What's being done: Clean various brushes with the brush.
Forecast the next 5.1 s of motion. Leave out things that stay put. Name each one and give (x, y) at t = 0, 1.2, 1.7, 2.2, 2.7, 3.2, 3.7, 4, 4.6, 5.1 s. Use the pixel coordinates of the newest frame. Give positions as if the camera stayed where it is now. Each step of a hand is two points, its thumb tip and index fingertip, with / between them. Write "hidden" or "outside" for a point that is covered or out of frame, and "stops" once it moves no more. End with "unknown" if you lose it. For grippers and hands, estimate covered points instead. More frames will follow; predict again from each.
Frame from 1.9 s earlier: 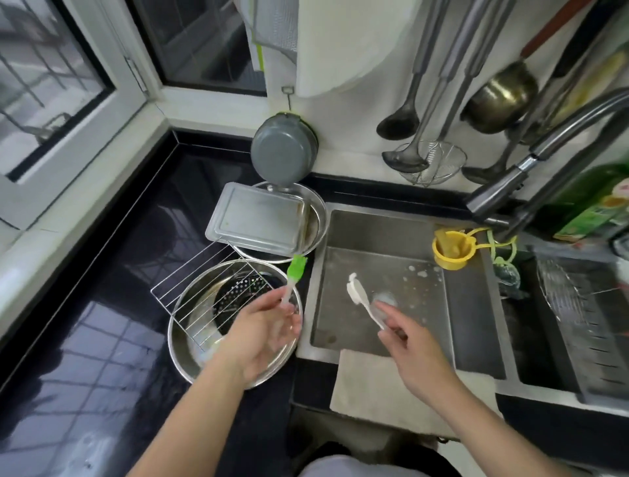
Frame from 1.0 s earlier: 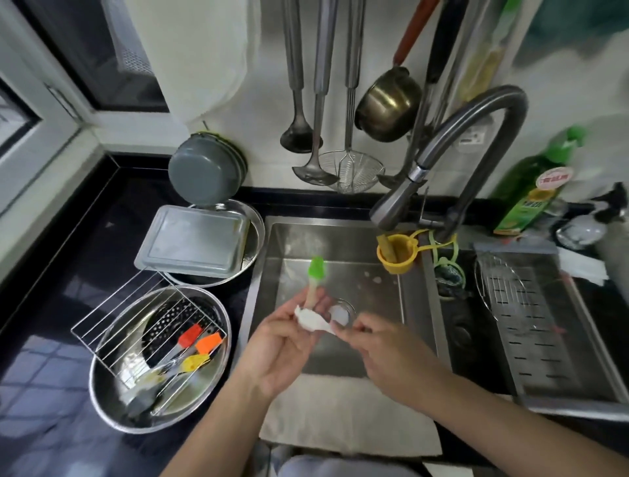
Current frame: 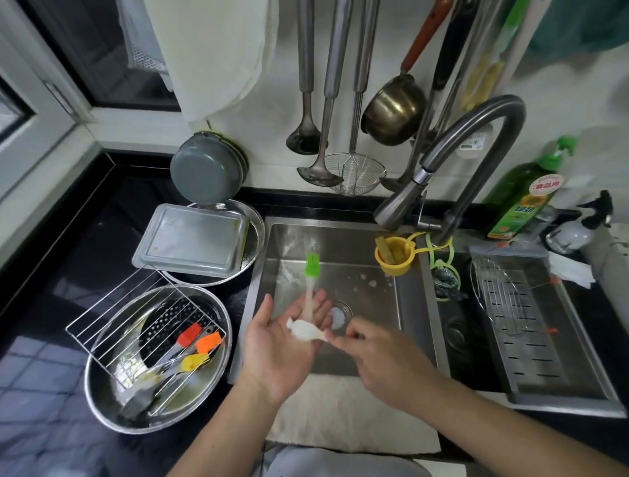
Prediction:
white scrubbing brush: (323, 336) (340, 325) (347, 294) (329, 314) (322, 317) (321, 309) (322, 313) (324, 313) (330, 299) (310, 336)
green silicone basting brush: (309, 297) (317, 307) (308, 318) (305, 316) (296, 327) (295, 328) (295, 331) (300, 330) (299, 325) (290, 316)
left hand: (277, 294)/(319, 298) (314, 330)/(326, 312) (303, 312)/(306, 340) (302, 316)/(320, 319) (309, 349)/(322, 310) (309, 350)/(323, 305) (308, 355)/(324, 302) (312, 354)/(326, 307) (310, 344)/(324, 296) (267, 286)/(310, 285)
right hand: (354, 354)/(322, 327) (359, 341)/(330, 314) (364, 311)/(350, 285) (352, 330)/(332, 302) (349, 337)/(321, 314) (343, 324)/(319, 304) (344, 329)/(319, 311) (345, 330)/(321, 309) (354, 322)/(329, 300) (331, 351)/(305, 335)

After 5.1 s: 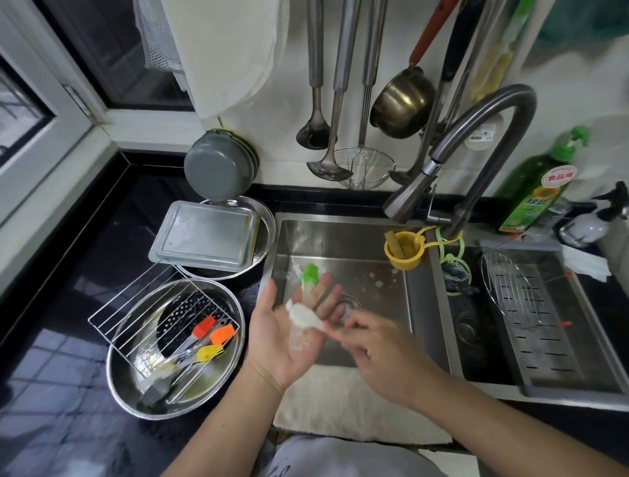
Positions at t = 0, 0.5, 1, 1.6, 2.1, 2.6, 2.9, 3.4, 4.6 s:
white scrubbing brush: (321, 326) (308, 347) (323, 281) (324, 298) (322, 298) (301, 356) (304, 347) (300, 339) (292, 325)
green silicone basting brush: (302, 307) (292, 304) (295, 324) (297, 340) (303, 332) (285, 318) (278, 321) (277, 344) (237, 330)
left hand: (279, 277)/(320, 277) (287, 285)/(318, 271) (305, 309)/(318, 301) (311, 333)/(324, 300) (302, 301)/(319, 290) (277, 288)/(293, 281) (268, 289)/(284, 283) (273, 322)/(288, 320) (221, 343)/(220, 330)
right hand: (341, 340)/(316, 324) (332, 353)/(305, 338) (345, 292)/(323, 273) (348, 312)/(321, 293) (345, 316)/(321, 297) (327, 363)/(299, 352) (326, 356)/(300, 344) (319, 350)/(297, 334) (308, 339)/(292, 318)

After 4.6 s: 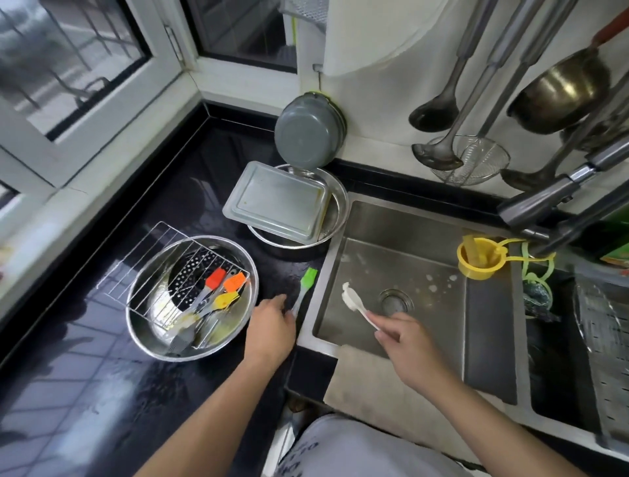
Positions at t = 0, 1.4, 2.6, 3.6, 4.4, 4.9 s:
white scrubbing brush: (364, 312) (415, 282) (437, 276) (419, 305) (409, 319) (420, 325)
green silicone basting brush: (298, 302) (321, 302) stops
yellow silicone basting brush: (201, 313) (381, 308) (403, 307) (401, 295) (401, 279) (391, 263)
left hand: (285, 311)/(282, 298) (391, 325)/(411, 288) (408, 318)/(428, 280) (386, 261)/(417, 270) (371, 259)/(410, 269) (384, 271)/(397, 264)
right hand: (378, 330)/(365, 304) (440, 306)/(414, 277) (461, 293)/(442, 268) (446, 323)/(419, 298) (436, 340)/(408, 316) (443, 340)/(418, 316)

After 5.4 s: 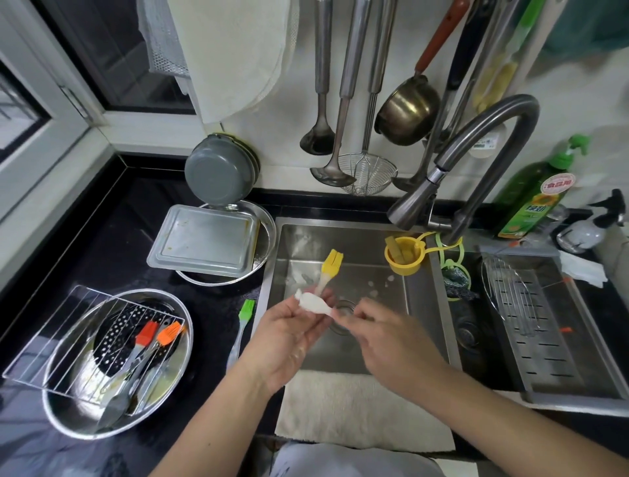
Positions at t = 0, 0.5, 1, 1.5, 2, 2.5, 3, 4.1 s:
white scrubbing brush: (328, 311) (321, 318) (316, 333) (316, 337) (347, 282) (348, 280) (349, 289) (329, 312)
yellow silicone basting brush: (317, 293) (313, 291) (310, 292) (313, 287) (314, 291) (307, 311) (308, 317) (298, 319)
left hand: (316, 318)/(325, 296) (310, 338)/(321, 287) (292, 299)/(319, 284) (292, 285)/(322, 282) (298, 318)/(317, 306) (297, 326)/(317, 316) (294, 333)/(315, 325) (299, 322)/(300, 344)
right hand: (357, 332)/(327, 308) (352, 332)/(319, 315) (349, 349)/(315, 330) (346, 353)/(314, 337) (378, 300)/(350, 278) (371, 297)/(349, 276) (371, 305)/(350, 282) (353, 333)/(329, 309)

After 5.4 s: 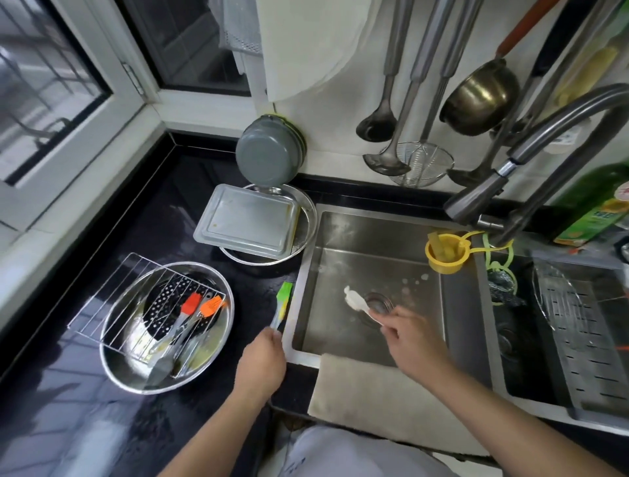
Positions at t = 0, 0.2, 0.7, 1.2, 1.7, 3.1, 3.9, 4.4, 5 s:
white scrubbing brush: (368, 310) (364, 322) (339, 313) (327, 317) (345, 299) (388, 281) (379, 291) (355, 333) (361, 333)
yellow silicone basting brush: (282, 315) (266, 304) (271, 314) stops
orange silicone basting brush: (190, 328) (190, 328) (190, 328) (192, 325) (246, 322) (355, 322) (351, 302) (334, 282) (341, 274)
left hand: (274, 333)/(281, 342) (261, 320)/(259, 307) (234, 333)/(234, 322) (186, 328)/(181, 325) (256, 330)/(258, 295) (371, 330)/(387, 284) (327, 262)/(370, 273) (336, 268)/(359, 256) (343, 270)/(371, 254)
right hand: (383, 326)/(367, 308) (380, 337)/(363, 319) (355, 326)/(339, 308) (343, 329)/(327, 311) (363, 316)/(346, 291) (411, 304)/(388, 278) (405, 306)/(378, 284) (386, 355)/(353, 335) (392, 356)/(359, 338)

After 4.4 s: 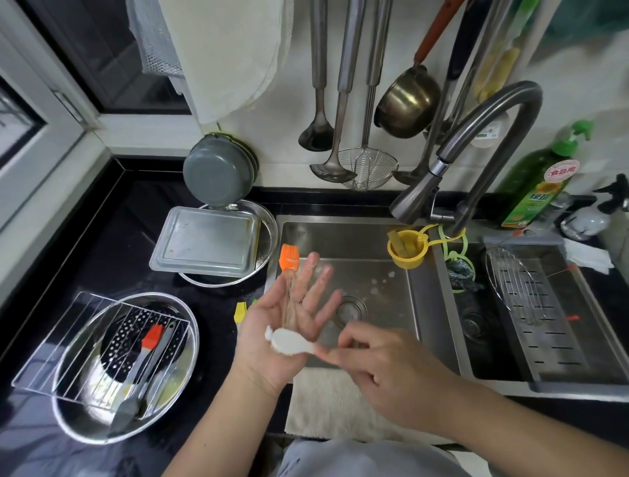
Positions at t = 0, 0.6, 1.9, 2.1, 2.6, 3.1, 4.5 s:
white scrubbing brush: (311, 348) (317, 347) (364, 273) (364, 291) (353, 299) (356, 288) (328, 304)
orange silicone basting brush: (289, 297) (294, 289) (319, 320) (315, 326) (320, 320) (313, 332) (302, 313)
left hand: (290, 283)/(313, 267) (296, 284)/(321, 265) (313, 328)/(337, 321) (310, 325)/(328, 334) (325, 334)/(338, 316) (320, 343)/(337, 324) (319, 338)/(332, 314)
right hand: (343, 365)/(308, 350) (350, 365)/(314, 353) (384, 288)/(366, 264) (386, 307)/(367, 283) (376, 322)/(352, 296) (378, 304)/(357, 281) (355, 318)/(329, 297)

